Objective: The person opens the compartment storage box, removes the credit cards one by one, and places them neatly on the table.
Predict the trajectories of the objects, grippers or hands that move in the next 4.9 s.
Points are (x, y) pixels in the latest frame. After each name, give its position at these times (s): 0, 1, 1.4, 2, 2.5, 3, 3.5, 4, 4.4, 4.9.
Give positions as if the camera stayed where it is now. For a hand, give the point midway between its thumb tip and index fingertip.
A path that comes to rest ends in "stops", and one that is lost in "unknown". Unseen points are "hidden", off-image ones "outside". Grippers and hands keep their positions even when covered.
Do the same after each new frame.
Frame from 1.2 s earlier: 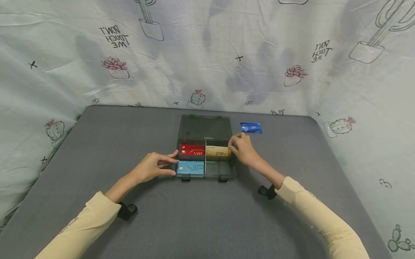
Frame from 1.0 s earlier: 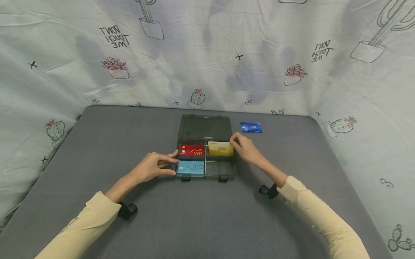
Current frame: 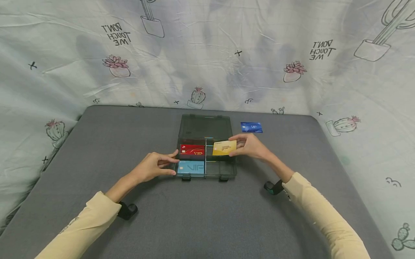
yellow VIP card: (225, 148) (237, 141) (247, 142) (260, 145) (269, 145) (278, 144) (281, 137) (280, 133) (280, 130) (278, 128)
right hand: (228, 148) (242, 142) (252, 143) (264, 145) (273, 145) (281, 144) (286, 136) (284, 131) (284, 129) (281, 126)

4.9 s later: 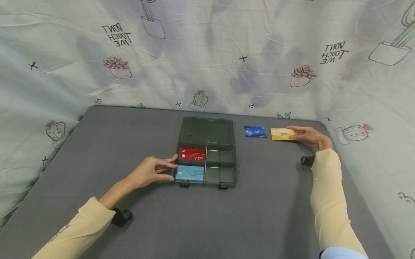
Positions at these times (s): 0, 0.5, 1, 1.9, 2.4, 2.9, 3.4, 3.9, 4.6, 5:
right hand: (287, 133) (286, 132) (286, 132) (287, 133) (299, 128) (294, 135) (279, 146) (249, 163) (214, 169) (201, 172)

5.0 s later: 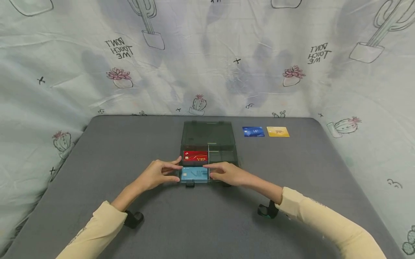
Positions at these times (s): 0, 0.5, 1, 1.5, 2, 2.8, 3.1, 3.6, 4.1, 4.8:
light blue VIP card: (195, 174) (195, 173) (195, 172) (193, 174) (194, 170) (198, 172) (200, 171) (213, 168) (223, 167) (244, 168)
right hand: (204, 173) (202, 177) (204, 179) (200, 170) (200, 170) (198, 173) (203, 171) (218, 166) (230, 168) (250, 169)

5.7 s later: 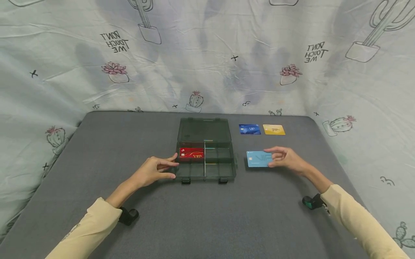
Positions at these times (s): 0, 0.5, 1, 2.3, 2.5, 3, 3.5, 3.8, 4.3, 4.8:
light blue VIP card: (260, 159) (258, 155) (260, 150) (256, 144) (256, 143) stops
right hand: (265, 160) (264, 155) (266, 151) (263, 143) (262, 143) (260, 142) (259, 143) stops

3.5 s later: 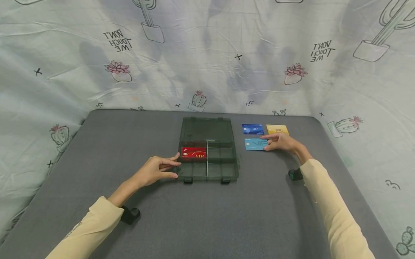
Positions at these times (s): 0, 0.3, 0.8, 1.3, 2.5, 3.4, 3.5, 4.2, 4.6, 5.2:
right hand: (262, 144) (261, 144) (260, 144) (260, 145) (264, 144) (270, 139) (271, 139) (254, 142) (235, 147) (210, 153)

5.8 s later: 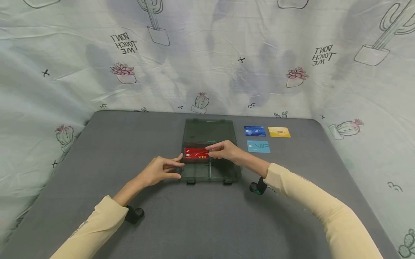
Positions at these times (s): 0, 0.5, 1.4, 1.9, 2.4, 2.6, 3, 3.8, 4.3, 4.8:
red VIP card: (197, 154) (197, 154) (196, 152) (195, 151) (195, 151) (194, 150) (194, 150) (204, 149) (208, 148) (218, 149)
right hand: (205, 153) (201, 152) (202, 157) (202, 151) (199, 147) (197, 144) (195, 150) (207, 149) (212, 147) (223, 147)

